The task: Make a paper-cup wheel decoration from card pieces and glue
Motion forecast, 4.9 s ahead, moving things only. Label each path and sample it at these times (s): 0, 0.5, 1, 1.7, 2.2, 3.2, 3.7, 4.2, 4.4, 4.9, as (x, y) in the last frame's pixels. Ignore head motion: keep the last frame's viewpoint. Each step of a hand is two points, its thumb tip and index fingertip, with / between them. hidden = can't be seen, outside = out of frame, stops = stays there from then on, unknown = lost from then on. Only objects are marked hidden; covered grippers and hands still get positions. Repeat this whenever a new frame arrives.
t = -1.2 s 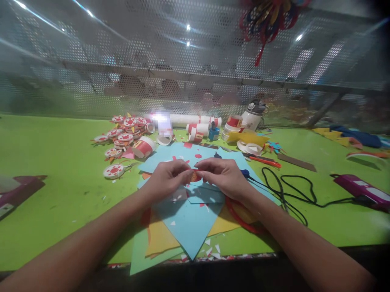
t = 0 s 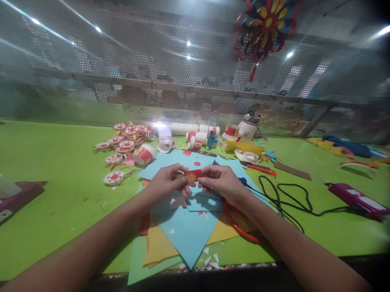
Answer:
white paper disc with red tabs: hidden hidden (178, 176) (161, 173) stops
red paper cutout with gold emblem: (193, 177) (192, 178) (196, 173) (194, 192) (199, 190) stops
left hand: (194, 178)/(190, 177) (192, 178)/(191, 177) (166, 160)/(168, 156) (170, 164)/(169, 159) (179, 177)/(180, 159) (173, 172)/(164, 159) (172, 161)/(160, 149) (183, 172)/(186, 174) (188, 181)/(190, 184) (173, 161)/(172, 170)
right hand: (197, 180)/(198, 178) (199, 174)/(201, 179) (202, 172)/(204, 174) (198, 186)/(193, 183) (203, 176)/(200, 175) (200, 176)/(197, 179) (203, 174)/(199, 178) (224, 152)/(224, 161) (229, 149)/(228, 157) (227, 151)/(225, 153)

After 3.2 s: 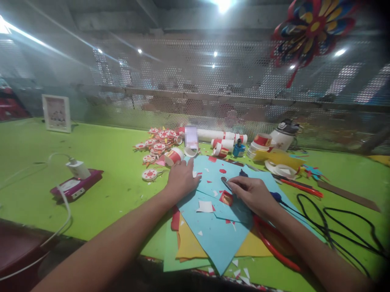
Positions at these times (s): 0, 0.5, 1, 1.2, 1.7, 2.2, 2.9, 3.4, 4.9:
yellow card sheet: (195, 245) (195, 245) (195, 245) (195, 245) (195, 245) (195, 245) (195, 245) (212, 239) outside
light blue card sheet: (214, 225) (214, 225) (214, 225) (214, 225) (214, 225) (213, 223) (207, 208) (214, 203) (192, 218)
left hand: (200, 175)/(193, 162) (201, 165)/(190, 153) (213, 177)/(215, 179) (218, 186)/(219, 189) (204, 165)/(202, 174) (203, 163)/(203, 170) (173, 257)/(184, 248) (185, 257)/(194, 253) unknown
right hand: (230, 183)/(226, 186) (233, 181)/(228, 185) (257, 161)/(257, 171) (263, 159)/(261, 167) (261, 161)/(258, 162) (230, 275)/(221, 259) (236, 228)/(233, 231) (243, 209)/(242, 214) outside

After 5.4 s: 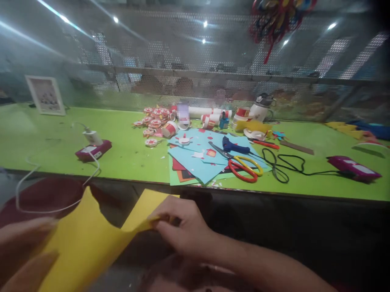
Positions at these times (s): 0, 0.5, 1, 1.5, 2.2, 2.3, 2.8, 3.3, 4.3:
yellow card sheet: (97, 237) (118, 236) (208, 213) (223, 146) (209, 172) (209, 173) (213, 166) (212, 158) (208, 157)
right hand: (159, 222)/(149, 228) (159, 248)/(153, 232) (222, 174)/(210, 169) (238, 101)/(230, 110) (234, 192)/(226, 182) (230, 197)/(226, 187) (232, 196)/(229, 187) (227, 185)/(222, 187) (222, 177)/(225, 182)

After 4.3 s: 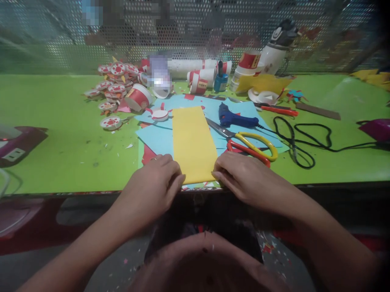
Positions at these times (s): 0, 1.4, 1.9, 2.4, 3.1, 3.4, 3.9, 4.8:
yellow card sheet: (193, 146) (192, 148) (195, 152) (196, 152) (195, 151) (191, 151) (200, 160) (195, 175)
left hand: (181, 177)/(176, 185) (186, 191)/(198, 187) (183, 205)/(194, 190) (165, 206)/(181, 190) (168, 209)/(181, 191) (169, 212)/(180, 192) (136, 238)/(145, 215) (179, 208)/(178, 204)
right hand: (218, 173)/(222, 179) (227, 183)/(205, 183) (240, 190)/(210, 184) (255, 188)/(224, 180) (229, 165)/(224, 154) (218, 168)/(215, 149) (229, 188)/(229, 148) (215, 218)/(219, 182)

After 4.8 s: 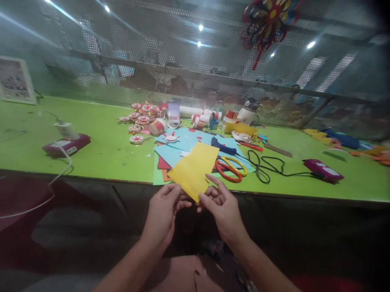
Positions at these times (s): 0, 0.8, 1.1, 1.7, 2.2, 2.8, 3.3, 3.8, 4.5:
scissors with red and yellow handles: (227, 166) (222, 164) (236, 163) (241, 233) (222, 224) (219, 225) (218, 225) (215, 222) (211, 219)
yellow card sheet: (194, 170) (191, 164) (194, 162) (196, 165) (198, 166) (199, 167) (199, 166) (203, 171) (203, 173)
left hand: (184, 186)/(183, 187) (176, 173)/(174, 177) (175, 169)/(173, 175) (181, 172)/(178, 177) (182, 175)/(180, 179) (182, 176)/(180, 181) (182, 177)/(180, 181) (185, 179)/(181, 185) (186, 182)/(183, 188)
right hand: (204, 193)/(207, 177) (235, 173)/(220, 156) (238, 168)/(231, 160) (250, 246)/(237, 238) (223, 234)/(214, 227) (214, 233)/(211, 224) (213, 232)/(211, 228) (209, 227)/(206, 222) (204, 223)/(201, 219)

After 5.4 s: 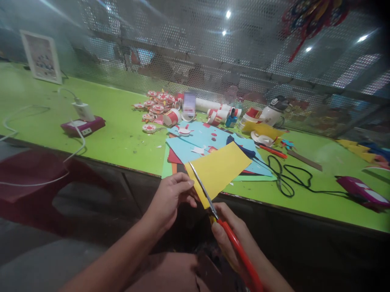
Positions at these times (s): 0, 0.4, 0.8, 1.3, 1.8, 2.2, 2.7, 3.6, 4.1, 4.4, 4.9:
scissors with red and yellow handles: (219, 220) (216, 212) (224, 226) (291, 229) (307, 186) (285, 178) (242, 165) (272, 187) stops
yellow card sheet: (217, 172) (218, 172) (219, 170) (219, 170) (220, 171) (209, 158) (142, 194) (184, 182) (195, 161) (203, 159) (220, 178)
narrow folded yellow strip: hidden hidden (170, 192) (182, 168) (203, 161) (199, 145) (112, 191) (160, 183) (179, 164) (189, 153) (162, 212)
light blue card sheet: (186, 150) (186, 150) (186, 150) (186, 150) (186, 150) (186, 150) (186, 150) (207, 142) (209, 141) (208, 141) (201, 162)
left hand: (198, 183)/(194, 187) (196, 185)/(192, 190) (171, 187)/(163, 190) (194, 176)/(191, 170) (212, 169)/(201, 162) (203, 158)/(198, 154) (132, 193)/(129, 191) (178, 185)/(174, 194) (188, 166)/(185, 168) (200, 161)/(200, 161) (179, 199)/(178, 208)
right hand: (212, 222)/(208, 221) (210, 215)/(207, 216) (224, 230)/(211, 225) (273, 232)/(274, 214) (297, 189)/(298, 178) (273, 181)/(273, 171) (239, 167)/(241, 159) (224, 143)/(223, 153) (226, 147)/(227, 159) (223, 149)/(222, 157) (240, 177)/(234, 174)

